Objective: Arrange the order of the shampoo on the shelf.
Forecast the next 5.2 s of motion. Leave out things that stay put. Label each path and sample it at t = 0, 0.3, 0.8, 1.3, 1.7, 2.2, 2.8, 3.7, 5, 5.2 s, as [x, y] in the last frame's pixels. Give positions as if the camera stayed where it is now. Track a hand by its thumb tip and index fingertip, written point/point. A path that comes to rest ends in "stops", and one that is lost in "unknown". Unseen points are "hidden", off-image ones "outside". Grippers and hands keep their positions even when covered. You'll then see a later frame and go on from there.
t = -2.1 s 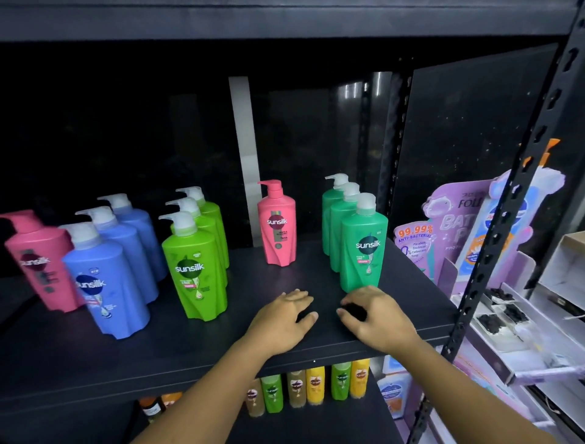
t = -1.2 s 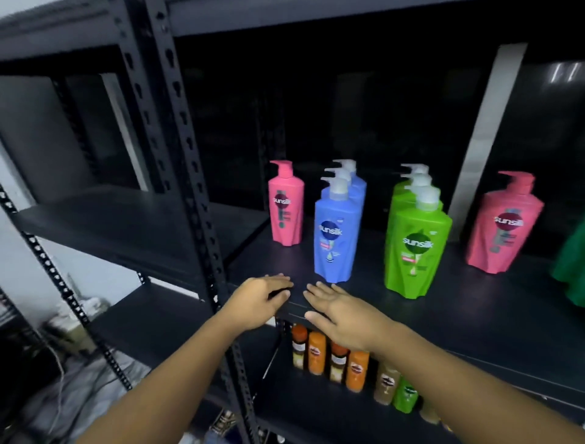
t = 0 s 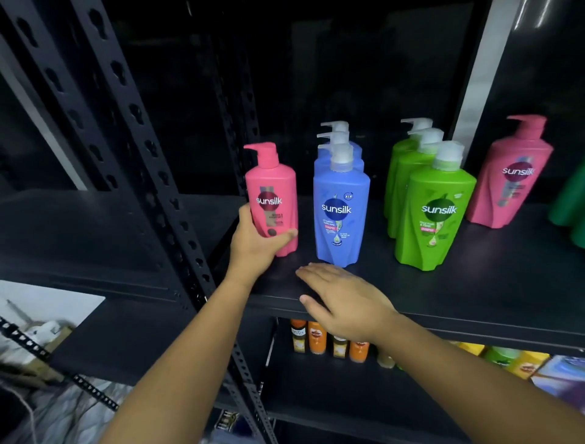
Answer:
pink Sunsilk pump bottle: [272, 206] [293, 230] [355, 252] [546, 257] [565, 235] [526, 205] [515, 202] [521, 198] stops
left hand: [296, 235]/[266, 211] [299, 262]/[283, 239] [332, 285]/[342, 269] [479, 304]/[478, 278] [532, 296]/[502, 257] [530, 293]/[493, 252] [533, 291]/[497, 250] [504, 277]/[484, 259] [363, 253]/[321, 216] [360, 255]/[324, 215]
right hand: [303, 294]/[297, 265] [304, 281]/[315, 234] [344, 293]/[366, 241] [533, 296]/[559, 248] [560, 272]/[577, 235] [530, 236]/[541, 214] [525, 243]/[538, 213] [518, 248]/[525, 245] [421, 262]/[456, 229] [428, 262]/[458, 229]

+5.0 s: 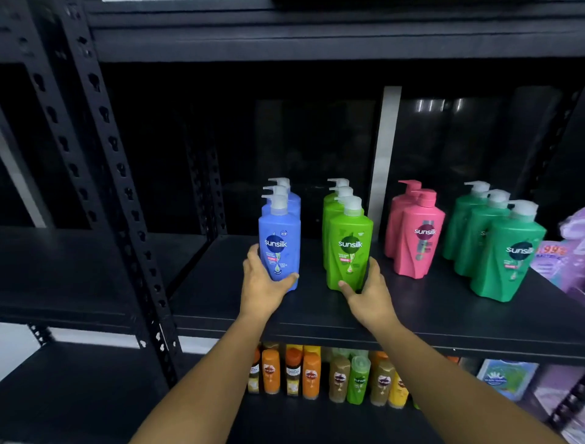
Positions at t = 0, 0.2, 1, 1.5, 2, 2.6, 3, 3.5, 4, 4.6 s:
left hand: [296, 278]/[264, 249] [295, 280]/[268, 248] [293, 317]/[283, 290] [341, 403]/[338, 389] outside outside outside outside/[317, 437] outside/[300, 429] [309, 440]/[306, 416]
right hand: [341, 285]/[366, 259] [347, 285]/[367, 259] [340, 324]/[340, 304] [363, 401]/[358, 373] outside outside outside outside/[346, 436] outside/[325, 434] outside/[314, 423]

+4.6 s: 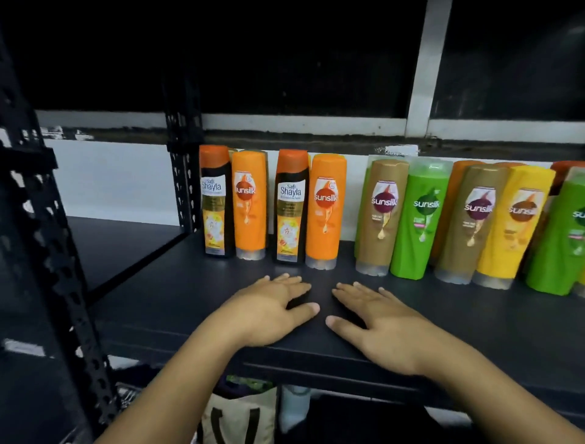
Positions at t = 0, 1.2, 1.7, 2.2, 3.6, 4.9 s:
black Safi Shayla bottle with orange cap: [216, 201] [216, 201] [214, 204] [207, 205] [296, 224] [293, 226]
orange Sunsilk bottle: [250, 205] [250, 205] [249, 203] [241, 206] [333, 224] [334, 225]
gold Sunsilk bottle: [381, 218] [381, 218] [381, 218] [381, 218] [381, 218] [382, 231]
left hand: [319, 303]/[313, 278] [305, 290]/[301, 278] [220, 238]/[194, 194] [218, 234]/[205, 210] [296, 268]/[293, 233] [297, 278]/[278, 258]
right hand: [329, 314]/[330, 283] [324, 311]/[323, 277] [229, 236]/[253, 222] [225, 236]/[251, 226] [333, 266]/[337, 247] [373, 193]/[387, 161]

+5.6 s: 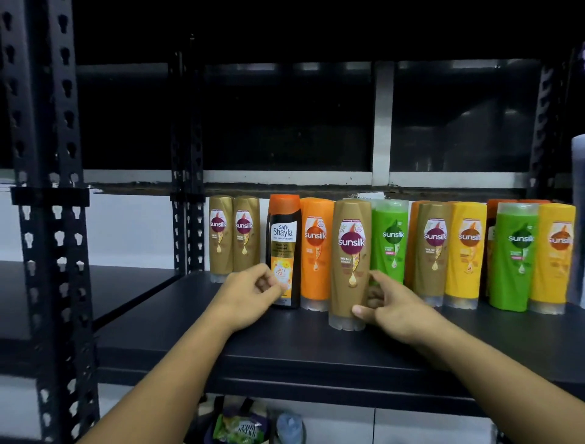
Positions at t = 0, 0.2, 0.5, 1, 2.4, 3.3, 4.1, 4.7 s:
gold Sunsilk bottle: [350, 265] [316, 264] [288, 262] [209, 250] [216, 243] stops
left hand: [286, 286]/[275, 290] [294, 288]/[292, 275] [291, 291]/[284, 270] [210, 276]/[205, 264] [214, 280]/[206, 272] [241, 325]/[240, 308] [419, 338]/[404, 317] [406, 325]/[389, 306]
right hand: [352, 314]/[351, 285] [319, 319]/[319, 296] [282, 328]/[295, 310] [223, 329]/[222, 307] [214, 322]/[221, 298] [249, 324]/[247, 316] [447, 342]/[440, 317] [431, 258]/[444, 250]

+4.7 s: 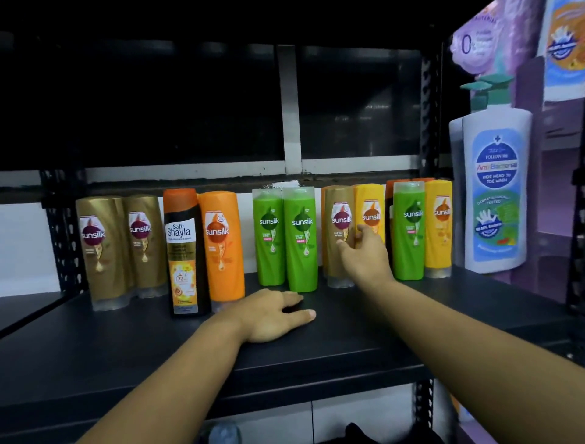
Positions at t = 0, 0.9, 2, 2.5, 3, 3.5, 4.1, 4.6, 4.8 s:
gold Sunsilk bottle: [340, 236] [336, 236] [333, 238] [338, 240] [338, 253] [217, 270] [130, 256] [132, 252] [133, 252]
left hand: [315, 312]/[304, 294] [314, 313]/[302, 295] [313, 313]/[302, 295] [313, 314]/[302, 295] [309, 314]/[297, 300] [159, 351]/[169, 325] [104, 318]/[112, 310] [99, 318]/[101, 314] [100, 320]/[105, 305]
right hand: [337, 241]/[349, 232] [333, 259]/[345, 247] [333, 265]/[351, 249] [321, 266]/[348, 247] [331, 291]/[336, 269] [207, 325]/[211, 301] [117, 293]/[141, 279] [133, 297]/[151, 269] [134, 294]/[153, 267]

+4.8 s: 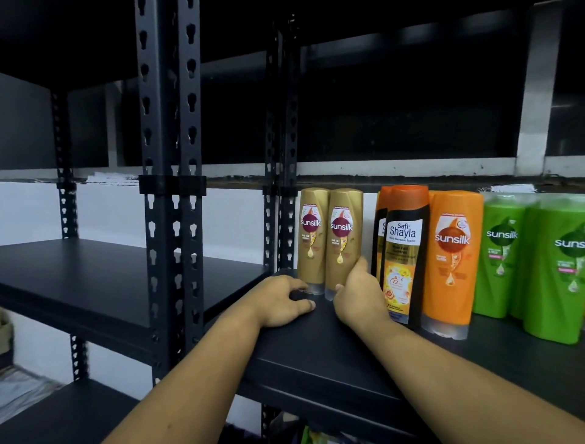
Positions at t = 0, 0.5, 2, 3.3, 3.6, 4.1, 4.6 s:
black Safi Shayla bottle with orange cap: [405, 255] [405, 255] [401, 256] [520, 268] stops
orange Sunsilk bottle: [452, 264] [452, 264] [467, 268] [574, 279] outside stops
black Safi Shayla bottle with orange cap: [381, 233] [381, 233] [381, 233] [381, 233] [381, 233] [381, 233] [388, 248]
left hand: [313, 303]/[311, 289] [313, 302]/[311, 292] [418, 283]/[386, 242] [523, 318]/[506, 286] [507, 315]/[481, 279] [421, 342]/[411, 328] [407, 261]/[396, 229]
right hand: [342, 287]/[357, 263] [343, 287]/[358, 266] [451, 289]/[474, 263] [570, 326]/outside [583, 306]/outside [473, 373]/[444, 338] [418, 272]/[448, 240]

